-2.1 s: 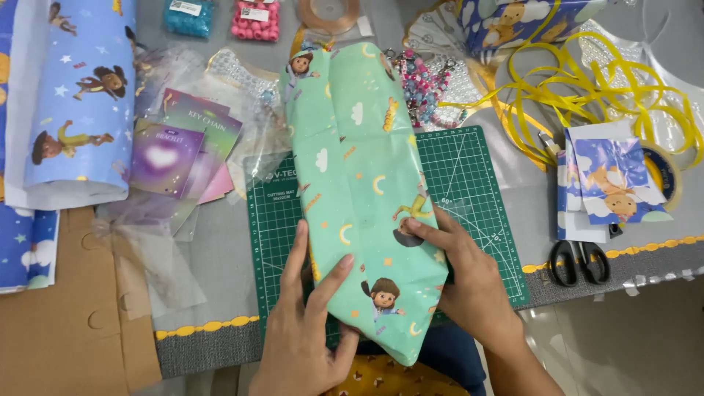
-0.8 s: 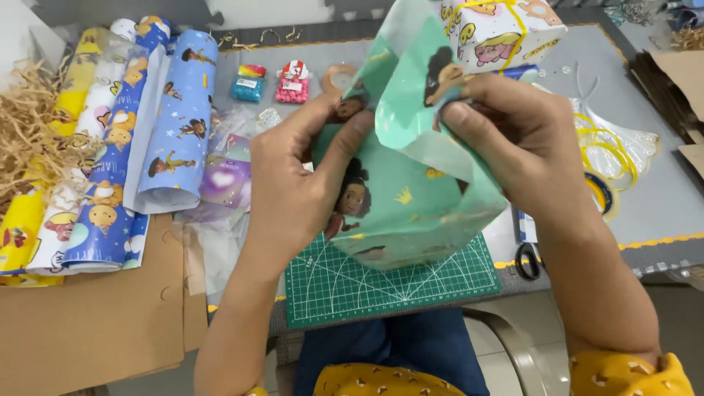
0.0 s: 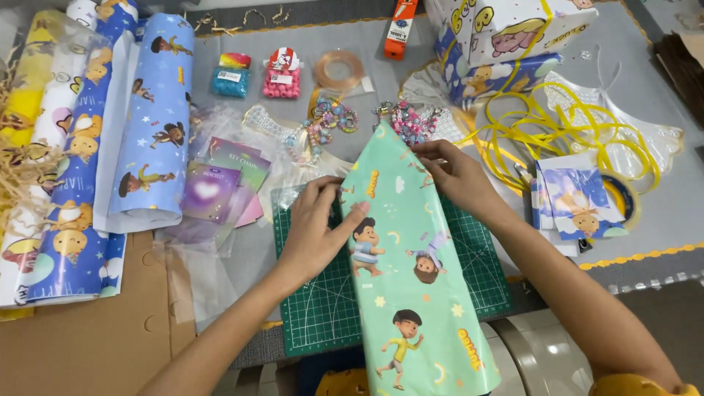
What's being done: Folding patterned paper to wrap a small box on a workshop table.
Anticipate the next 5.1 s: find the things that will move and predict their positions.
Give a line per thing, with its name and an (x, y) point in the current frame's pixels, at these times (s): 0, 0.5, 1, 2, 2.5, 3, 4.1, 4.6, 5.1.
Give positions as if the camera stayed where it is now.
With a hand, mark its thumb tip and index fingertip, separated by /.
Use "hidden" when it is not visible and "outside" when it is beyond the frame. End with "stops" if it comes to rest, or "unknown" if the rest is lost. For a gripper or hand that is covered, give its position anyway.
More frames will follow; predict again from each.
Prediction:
box wrapped in mint green cartoon paper: (409, 275) (411, 271) (416, 272) (441, 257) (439, 263) (440, 272) (450, 274) (461, 278) (462, 282)
left hand: (362, 206)/(352, 194) (377, 193)/(370, 217) (372, 184)/(366, 168) (441, 335)/(427, 290) (457, 339)/(436, 300) (456, 350)/(452, 316) (437, 299)/(442, 309) (459, 325)/(455, 290) (457, 330)/(447, 296)
right hand: (421, 159)/(414, 150) (408, 190)/(407, 204) (412, 179)/(415, 190) (514, 263)/(499, 203) (472, 323)/(489, 280) (476, 331)/(488, 282) (615, 351)/(530, 374) outside outside

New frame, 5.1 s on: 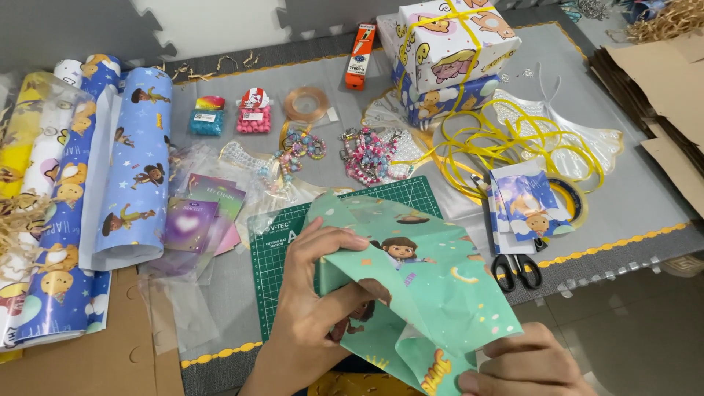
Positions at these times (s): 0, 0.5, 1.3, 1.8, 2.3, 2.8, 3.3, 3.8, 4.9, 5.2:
box wrapped in mint green cartoon paper: (401, 280) (406, 277) (400, 257) (396, 256) (429, 238) (332, 296) (333, 288) (337, 288) (346, 288) (350, 284)
left hand: (391, 322)/(385, 293) (385, 326)/(378, 306) (403, 303)/(371, 306) (393, 286)/(333, 247) (399, 311)/(351, 179) (354, 249)/(346, 212) (381, 223)/(361, 243) (392, 235)/(372, 233) (375, 220)/(370, 214) (375, 249)/(382, 239)
right hand: (469, 389)/(464, 384) (467, 310)/(477, 271) (447, 276)/(433, 251) (426, 291)/(489, 233) (477, 255)/(502, 175) (414, 251)/(423, 219) (403, 289)/(392, 272) (404, 257)/(427, 245) (403, 252)/(422, 244) (402, 256)/(419, 251)

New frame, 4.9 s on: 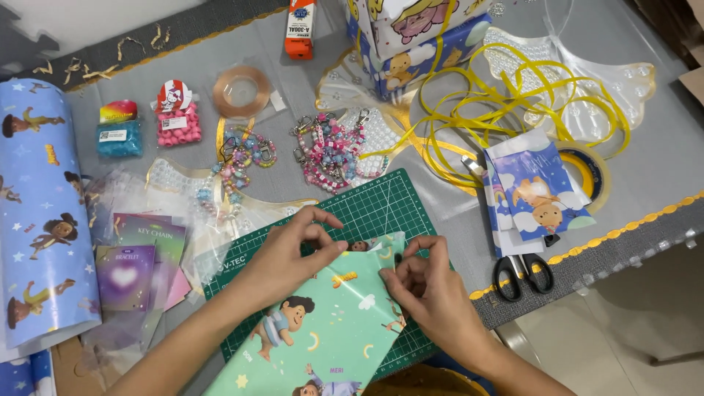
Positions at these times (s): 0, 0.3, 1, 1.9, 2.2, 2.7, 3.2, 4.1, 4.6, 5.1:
box wrapped in mint green cartoon paper: (319, 335) (322, 336) (305, 340) (309, 340) (310, 346) (309, 348) (318, 347) (304, 348) (308, 347) (310, 352)
left hand: (344, 245)/(339, 232) (345, 297)/(353, 281) (326, 284)/(328, 270) (334, 254)/(315, 264) (343, 261)/(316, 267) (333, 263)/(306, 264) (362, 334)/(359, 293) (310, 289)/(306, 263) (317, 260)/(305, 265) (335, 261)/(310, 279)
right hand: (386, 275)/(407, 261) (385, 278)/(405, 267) (364, 327)/(372, 302) (392, 300)/(420, 286) (390, 299)/(418, 287) (382, 296)/(410, 284) (381, 295)/(404, 281) (379, 328)/(393, 323) (390, 318)/(408, 295) (387, 285)/(411, 264)

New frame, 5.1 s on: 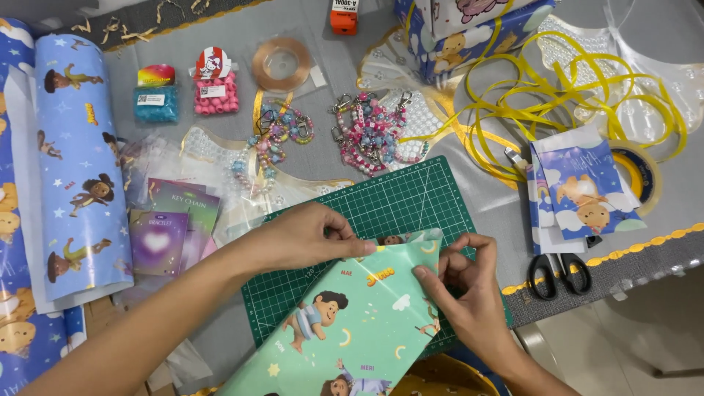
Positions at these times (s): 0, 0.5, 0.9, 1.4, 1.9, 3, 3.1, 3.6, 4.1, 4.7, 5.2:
box wrapped in mint green cartoon paper: (343, 333) (342, 330) (342, 328) (336, 321) (355, 363) (356, 385) (356, 388) (347, 361) (318, 334) (331, 284) (321, 290)
left hand: (373, 245)/(346, 260) (372, 251)/(341, 250) (370, 247)/(355, 239) (383, 277)/(363, 206) (308, 394)/(276, 345) outside outside outside/(314, 387) (382, 334)/(380, 309) (421, 325)/(434, 304) outside/(288, 352)
right hand: (423, 273)/(449, 254) (418, 279)/(446, 265) (413, 278)/(438, 265) (425, 253)/(459, 230) (409, 259)/(501, 197) outside outside/(423, 393) outside/(442, 329) (426, 364)/(404, 338) (457, 302)/(470, 243) (438, 303)/(407, 260)

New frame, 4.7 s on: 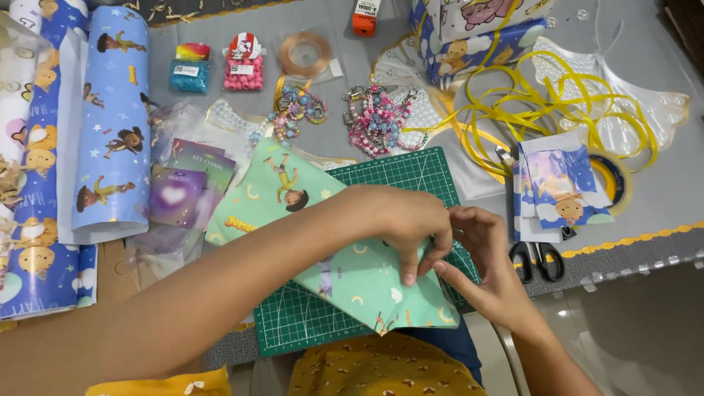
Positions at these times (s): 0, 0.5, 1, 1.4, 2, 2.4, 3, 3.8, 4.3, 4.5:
box wrapped in mint green cartoon paper: (330, 242) (324, 238) (346, 217) (347, 207) (343, 206) (344, 206) (346, 209) stops
left hand: (406, 285)/(419, 268) (342, 331)/(288, 288) (321, 299)/(342, 261) (351, 296)/(344, 267) (360, 287)/(354, 261) (350, 280)/(362, 256) (343, 283)/(360, 258) (350, 337)/(338, 317) (362, 344)/(347, 318) (362, 340)/(341, 316)
right hand: (440, 266)/(456, 216) (423, 261)/(400, 225) (402, 293)/(386, 264) (389, 285)/(381, 263) (386, 282)/(380, 264) (387, 283)/(382, 265) (366, 324)/(346, 314) (363, 312)/(345, 266) (351, 290)/(334, 240) (351, 289)/(333, 239)

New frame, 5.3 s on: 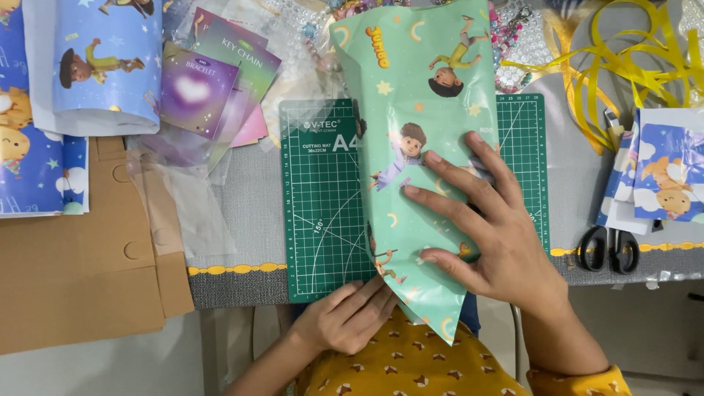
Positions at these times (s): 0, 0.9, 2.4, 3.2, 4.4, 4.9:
box wrapped in mint green cartoon paper: (424, 156) (420, 160) (438, 167) (434, 152) (437, 150) (439, 149)
left hand: (392, 310)/(397, 295) (406, 315)/(401, 300) (376, 346)/(391, 324) (419, 260)/(437, 211) (366, 254)/(397, 227) (366, 243)/(402, 213)
right hand: (422, 255)/(410, 192) (503, 299)/(488, 284) (477, 361)/(468, 342) (441, 260)/(446, 210) (437, 256)/(446, 214) (453, 260)/(440, 216)

